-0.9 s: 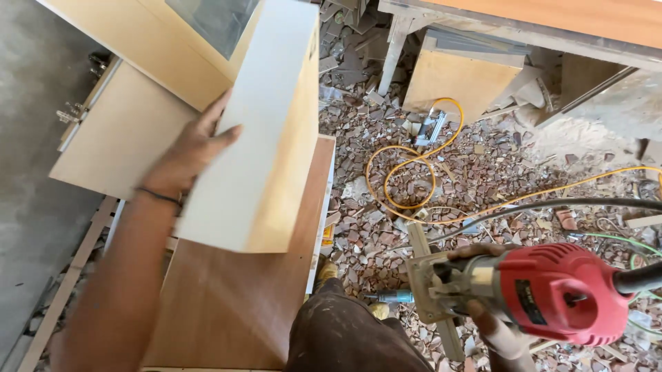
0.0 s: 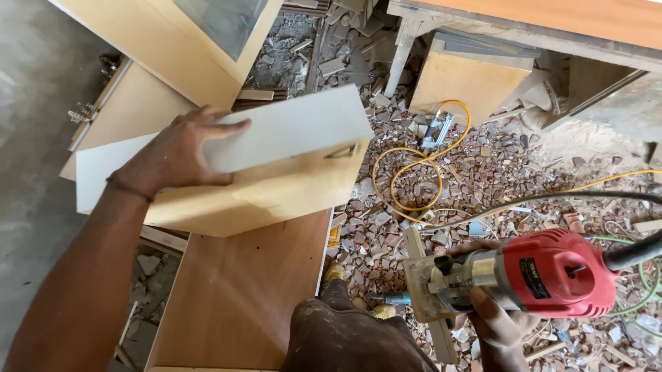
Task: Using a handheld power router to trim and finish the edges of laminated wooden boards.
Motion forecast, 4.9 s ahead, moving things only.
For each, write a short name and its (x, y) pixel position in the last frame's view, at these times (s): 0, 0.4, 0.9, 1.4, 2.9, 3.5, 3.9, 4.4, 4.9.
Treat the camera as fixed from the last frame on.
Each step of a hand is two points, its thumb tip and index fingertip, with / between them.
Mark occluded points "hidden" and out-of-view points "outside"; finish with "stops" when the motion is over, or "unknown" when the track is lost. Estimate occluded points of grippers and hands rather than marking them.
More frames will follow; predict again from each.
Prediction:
red handheld trim router: (517, 277) (513, 232) (480, 160) (460, 140) (453, 108) (446, 93) (428, 47) (432, 65) (482, 218)
left hand: (235, 181)/(247, 121) (297, 175)/(299, 125) (339, 179)/(331, 109) (340, 182)/(320, 124) (340, 186)/(320, 126) (341, 187)/(318, 125) (339, 185)/(320, 125) (338, 184)/(321, 128) (332, 188)/(326, 122)
right hand: (477, 293)/(486, 240) (462, 248)/(476, 199) (430, 183)/(456, 140) (414, 166)/(441, 119) (413, 137)/(436, 92) (409, 123)/(428, 82) (393, 80)/(407, 54) (395, 100)/(415, 62) (436, 233)/(450, 185)

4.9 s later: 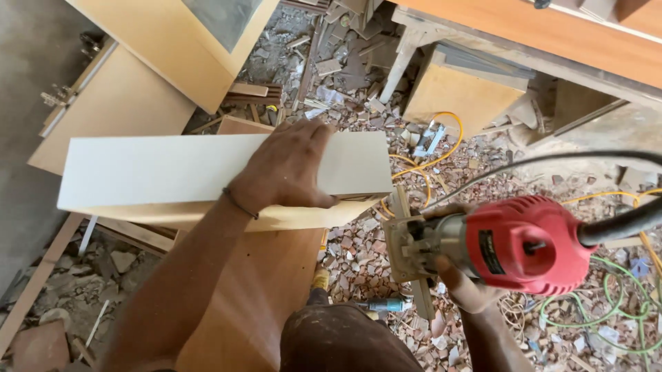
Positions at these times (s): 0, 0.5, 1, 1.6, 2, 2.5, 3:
red handheld trim router: (491, 246) (552, 269) (501, 232) (463, 240) (375, 104) outside outside
white laminated wooden drawer box: (228, 176) (277, 136) (269, 154) (285, 160) (296, 172) (316, 171) (311, 154)
left hand: (334, 200)/(331, 130) (302, 219)/(360, 173) (227, 80)/(163, 51) (203, 58)/(181, 53) (199, 57)/(178, 51) (196, 57)/(179, 50) (200, 47)/(187, 34)
right hand: (443, 257)/(460, 209) (503, 288)/(515, 232) (452, 269)/(458, 203) (416, 271)/(423, 201) (348, 150)/(356, 110) outside outside

